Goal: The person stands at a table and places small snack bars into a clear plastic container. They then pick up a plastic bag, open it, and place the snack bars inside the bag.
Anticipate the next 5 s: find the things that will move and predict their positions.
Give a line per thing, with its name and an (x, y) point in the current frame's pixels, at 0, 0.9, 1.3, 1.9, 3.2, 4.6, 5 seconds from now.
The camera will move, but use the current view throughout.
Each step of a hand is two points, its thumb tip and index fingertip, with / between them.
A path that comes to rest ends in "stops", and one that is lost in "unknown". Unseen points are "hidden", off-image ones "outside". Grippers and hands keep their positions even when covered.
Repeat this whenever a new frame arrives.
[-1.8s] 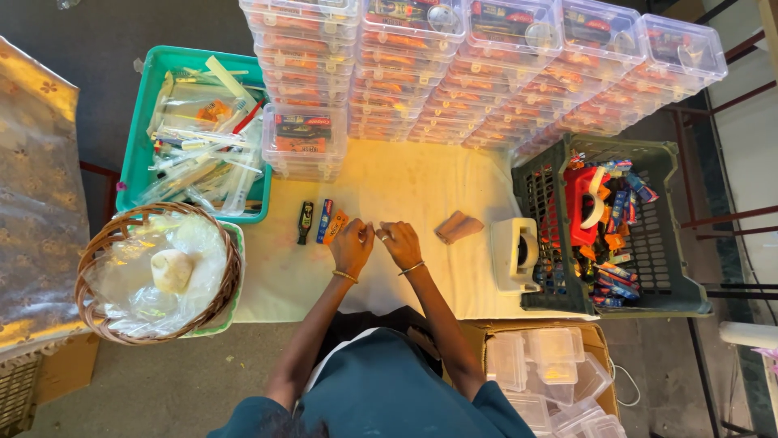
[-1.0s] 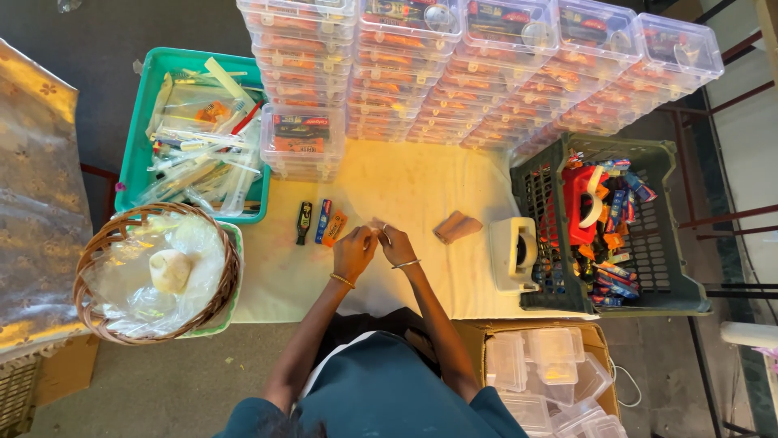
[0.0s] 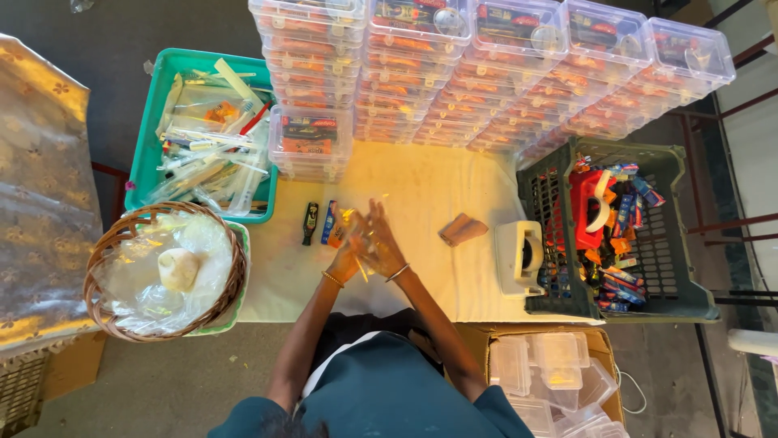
clear plastic bag: (368, 237) (290, 227) (305, 237) (332, 245) (370, 232) stops
black and green packet: (310, 223) (310, 223) (316, 215) (382, 228) (379, 236) (375, 233) hidden
blue and red packet: (329, 221) (329, 221) (332, 216) (413, 226) (400, 236) (391, 231) (394, 224)
orange packet: (340, 229) (348, 223) (348, 226) (428, 226) stops
left hand: (347, 236)/(366, 209) (270, 236)/(281, 206) (279, 239)/(296, 215) (316, 233)/(328, 221) (350, 228)/(368, 210) (371, 236)/(371, 229) (374, 225)/(376, 226)
right hand: (353, 245)/(357, 211) (345, 252)/(341, 241) (332, 244)/(323, 224) (418, 245)/(412, 231) (403, 244)/(417, 234) (399, 240)/(411, 228) (401, 236)/(425, 223)

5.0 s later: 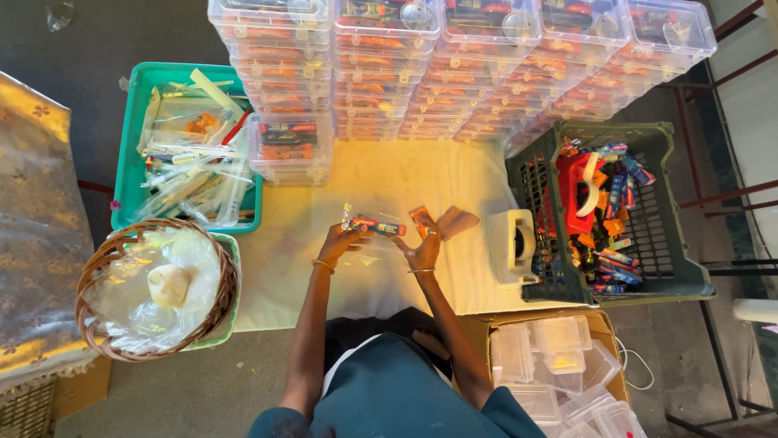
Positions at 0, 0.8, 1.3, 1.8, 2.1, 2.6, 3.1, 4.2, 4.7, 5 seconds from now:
clear plastic bag: (363, 237) (373, 241) (373, 243) (354, 236) (356, 239) (362, 246) (381, 247) (387, 250) (353, 234) (354, 234)
black and green packet: hidden hidden hidden (373, 225) (395, 226) (406, 219) (387, 243) (384, 242) (351, 233) (352, 232)
blue and red packet: (378, 226) (374, 226) (373, 225) (345, 214) (344, 222) (351, 227) (370, 233) (383, 232) (348, 221) (349, 222)
left hand: (364, 226)/(367, 227) (368, 236)/(368, 226) (359, 223)/(365, 225) (333, 220)/(339, 220) (335, 230)/(337, 228) (342, 235)/(343, 234) (362, 242)/(362, 237) (381, 250)/(374, 238) (351, 238)/(342, 232) (351, 239)/(344, 233)
right hand: (392, 236)/(414, 221) (395, 235)/(404, 223) (393, 234)/(402, 219) (387, 234)/(393, 223) (406, 235)/(411, 229) (427, 227)/(433, 220) (411, 238)/(414, 231) (421, 238)/(420, 233) (431, 229)/(436, 226) (408, 244)/(422, 229)

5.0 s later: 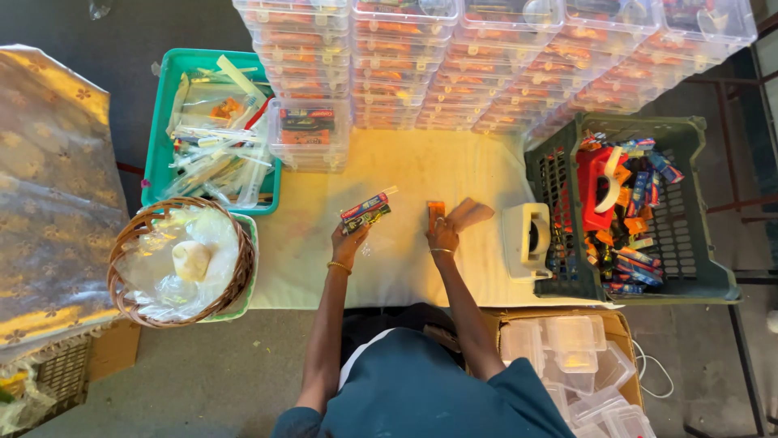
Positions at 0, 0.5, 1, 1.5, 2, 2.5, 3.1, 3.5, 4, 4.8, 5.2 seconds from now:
clear plastic bag: (368, 219) (376, 219) (388, 225) (392, 228) (392, 229) (393, 228) (393, 223) (392, 221) (407, 230) (399, 218) (397, 216)
black and green packet: (367, 218) (369, 219) (378, 222) (384, 225) (387, 225) (391, 224) (393, 221) (390, 216) (410, 233) (403, 216) (398, 215)
blue and red packet: (363, 207) (366, 209) (377, 212) (385, 214) (391, 213) (394, 215) (395, 210) (391, 205) (418, 225) (414, 215) (409, 212)
orange packet: (435, 217) (442, 214) (433, 210) (414, 235) (400, 233) (400, 239) (393, 237) (388, 230) (393, 239) (388, 217) (382, 218)
left hand: (366, 225)/(358, 218) (368, 226)/(360, 219) (376, 230)/(369, 218) (381, 231)/(376, 219) (383, 233)/(380, 222) (383, 231)/(380, 218) (386, 229)/(383, 213) (380, 225)/(379, 216) (382, 232)/(389, 233) (386, 214)/(387, 209) (379, 213)/(379, 211)
right hand: (424, 232)/(438, 217) (448, 217)/(448, 214) (445, 215)/(447, 209) (428, 223)/(424, 221) (423, 230)/(419, 224) (415, 243)/(414, 238) (415, 236)/(415, 229) (433, 217)/(436, 207) (409, 245)/(410, 209) (408, 220)/(417, 205) (418, 217)/(420, 201)

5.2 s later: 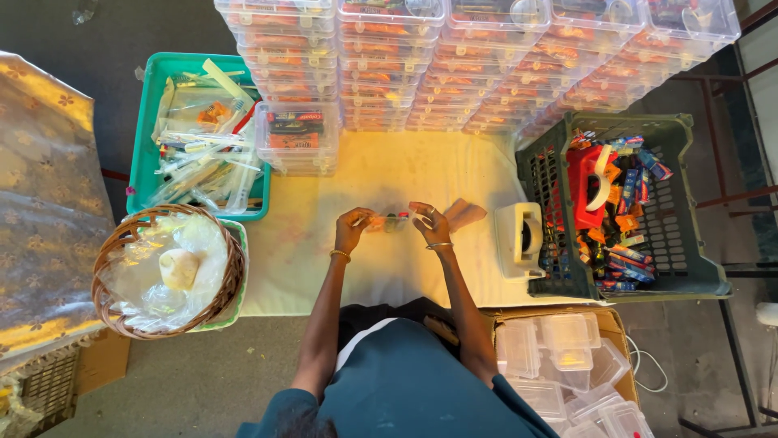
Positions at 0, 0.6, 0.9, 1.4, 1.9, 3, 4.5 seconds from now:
clear plastic bag: (390, 220) (391, 219) (396, 221) (396, 220) (396, 217) (378, 214) (395, 203)
orange packet: (376, 223) (379, 221) (387, 222) (384, 218) (382, 214) (366, 212) (387, 200)
left hand: (372, 217)/(373, 215) (368, 213)/(372, 210) (347, 210)/(352, 208) (375, 216)/(365, 210) (369, 207)/(361, 209) (350, 208)/(350, 204) (363, 212)/(365, 211)
right hand: (412, 220)/(413, 205) (419, 213)/(416, 211) (427, 214)/(424, 216) (426, 215)/(423, 216) (423, 217)/(422, 216) (430, 216)/(437, 211) (417, 217)/(418, 217)

